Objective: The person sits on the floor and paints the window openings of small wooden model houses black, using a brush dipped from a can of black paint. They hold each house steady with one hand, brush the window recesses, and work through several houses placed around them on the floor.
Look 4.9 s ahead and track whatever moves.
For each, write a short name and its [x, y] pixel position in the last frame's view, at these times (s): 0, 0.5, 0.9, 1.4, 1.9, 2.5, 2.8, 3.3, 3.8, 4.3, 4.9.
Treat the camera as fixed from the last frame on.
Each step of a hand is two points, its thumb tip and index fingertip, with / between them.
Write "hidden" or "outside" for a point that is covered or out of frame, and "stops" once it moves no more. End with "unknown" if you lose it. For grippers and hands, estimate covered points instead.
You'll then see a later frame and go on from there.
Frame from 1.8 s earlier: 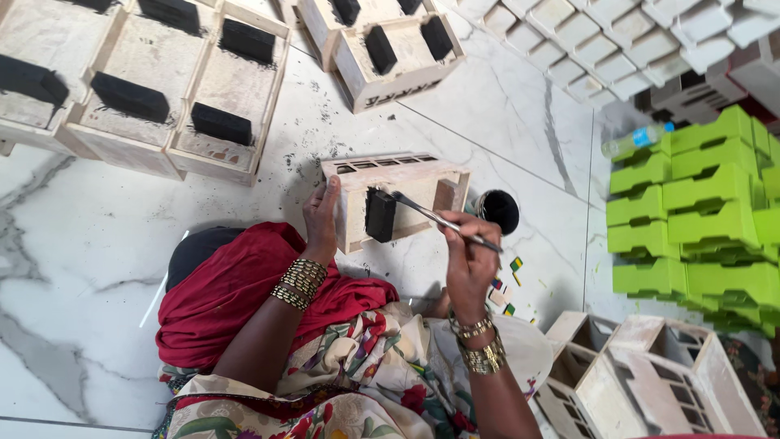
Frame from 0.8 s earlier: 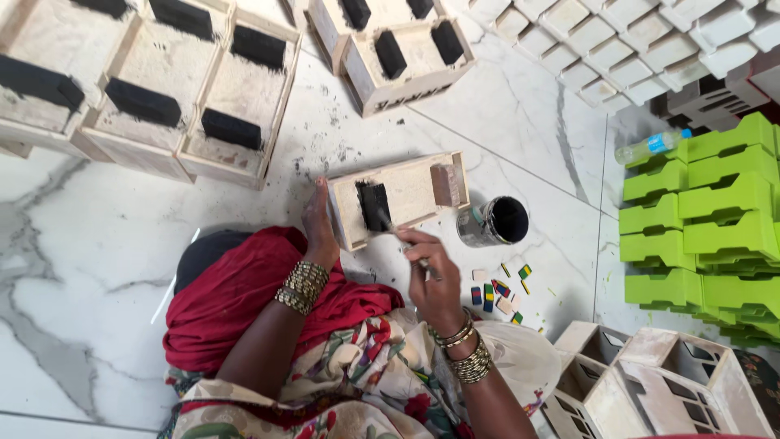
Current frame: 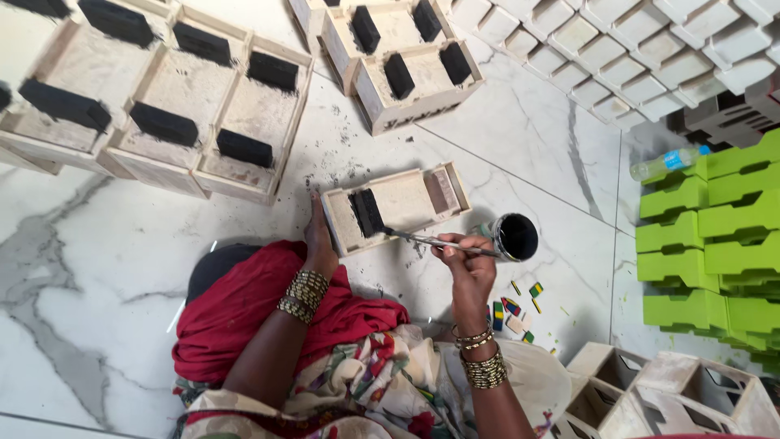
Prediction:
wooden model house with two blocks: [395, 207] [403, 219] [406, 233] [398, 235] [397, 227] [399, 224] [409, 231] [429, 226] [428, 226] [422, 226] [410, 229]
thin paintbrush: [439, 243] [453, 274] [440, 266] [431, 261] [390, 280] [445, 283] [448, 249] [424, 265] [413, 256] [429, 236] [429, 255]
left hand: [314, 194]/[335, 195] [327, 208]/[343, 203] [341, 223]/[350, 216] [329, 214]/[334, 216] [324, 213]/[335, 213] [359, 230]/[325, 227] [335, 207]/[330, 200] [329, 223]/[323, 199] [320, 203]/[326, 203] [323, 218]/[325, 199] [343, 203]/[345, 199]
right hand: [450, 247]/[462, 241] [464, 280]/[475, 277] [451, 268]/[457, 270] [432, 268]/[438, 269] [407, 304]/[394, 306] [450, 290]/[451, 293] [456, 256]/[464, 256] [428, 268]/[435, 268] [412, 257]/[416, 256] [430, 241]/[434, 240] [431, 265]/[429, 266]

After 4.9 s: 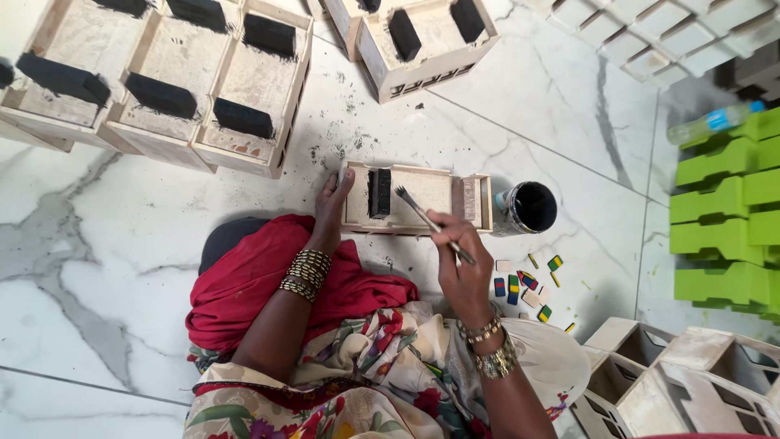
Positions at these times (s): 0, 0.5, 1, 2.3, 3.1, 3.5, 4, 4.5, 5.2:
wooden model house with two blocks: [416, 199] [413, 200] [407, 208] [415, 199] [403, 187] [403, 187] [400, 185] [394, 188] [390, 188]
thin paintbrush: [435, 226] [438, 242] [452, 220] [408, 255] [579, 217] [564, 221] [531, 212] [539, 215] [568, 235]
left hand: [349, 174]/[352, 170] [321, 163]/[342, 175] [322, 169]/[312, 151] [340, 173]/[357, 179] [317, 153]/[313, 140] [351, 215]/[366, 223] [378, 203]/[374, 205] [370, 207]/[370, 208] [371, 204]/[365, 208]
right hand: [437, 236]/[434, 237] [442, 252]/[441, 252] [455, 231]/[459, 232] [412, 260]/[404, 257] [583, 225]/[592, 228] [565, 226]/[574, 227] [530, 214]/[531, 216] [534, 215]/[540, 218] [579, 243]/[585, 246]

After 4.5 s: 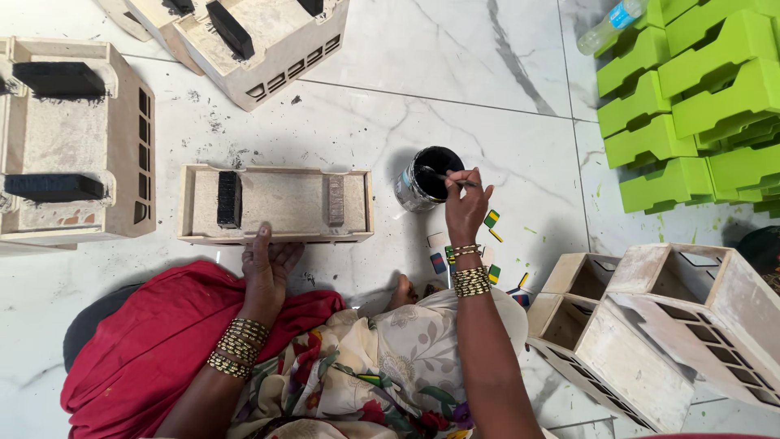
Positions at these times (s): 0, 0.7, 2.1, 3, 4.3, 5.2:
thin paintbrush: [453, 178] [487, 190] [359, 206] [369, 201] [394, 215] [381, 225]
left hand: [264, 230]/[272, 228] [270, 225]/[272, 228] [282, 226]/[277, 228] stops
right hand: [450, 180]/[455, 181] [500, 195]/[508, 197] [361, 209]/[360, 208] [375, 205]/[376, 207] [394, 217]/[400, 218] [391, 229]/[395, 229]

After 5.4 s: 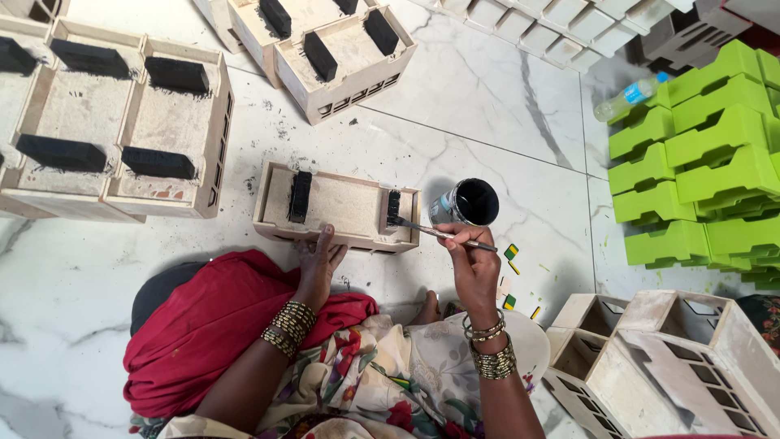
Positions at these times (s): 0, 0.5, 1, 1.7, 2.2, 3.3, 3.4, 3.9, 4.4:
thin paintbrush: [444, 235] [434, 231] [440, 243] [430, 241] [453, 232] [438, 210] [444, 209] [449, 203] [438, 197]
right hand: [445, 237]/[450, 238] [435, 235]/[439, 236] [442, 247]/[445, 247] [437, 244]/[437, 246] [456, 235]/[463, 235] [440, 212]/[444, 213] [445, 209]/[449, 209] [448, 205]/[455, 206] [437, 200]/[445, 201]

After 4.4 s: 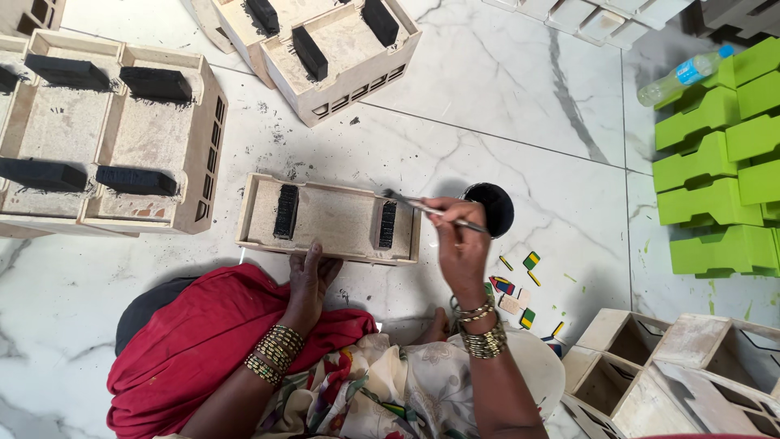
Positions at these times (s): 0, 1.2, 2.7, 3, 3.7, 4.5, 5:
wooden model house with two blocks: [329, 219] [319, 216] [307, 211] [302, 212] stops
thin paintbrush: [435, 211] [540, 236] [483, 234] [440, 240] [420, 245] [426, 270] [416, 272]
left hand: [317, 246]/[314, 246] [318, 239]/[303, 225] [308, 238]/[274, 233] [305, 239]/[273, 232] stops
right hand: [435, 214]/[443, 217] [547, 244]/[557, 243] [499, 245]/[499, 241] [446, 244]/[453, 242] [423, 246]/[429, 247] [423, 270]/[432, 273] [416, 270]/[419, 266]

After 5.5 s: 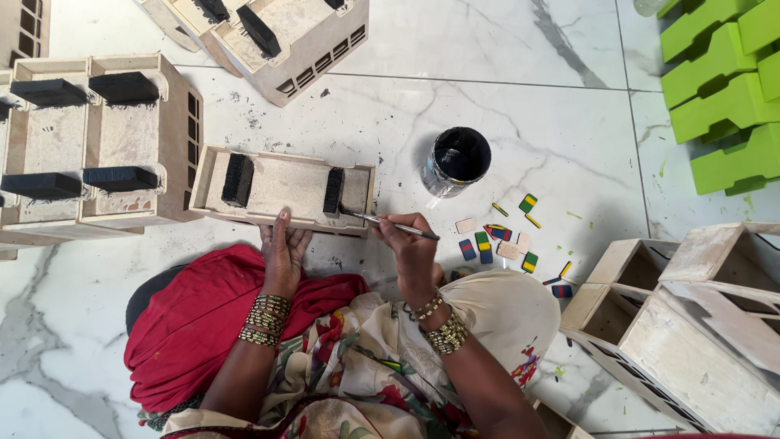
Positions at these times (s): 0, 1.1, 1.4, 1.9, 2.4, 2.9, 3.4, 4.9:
thin paintbrush: [390, 224] [397, 222] [399, 222] [375, 250] [365, 253] [393, 234] [399, 225] [470, 163]
right hand: [387, 218]/[391, 216] [392, 218]/[399, 217] [392, 220]/[399, 217] [366, 248]/[371, 247] [362, 256]/[365, 255] [383, 229]/[386, 227] [391, 224]/[395, 221] [464, 164]/[467, 163]

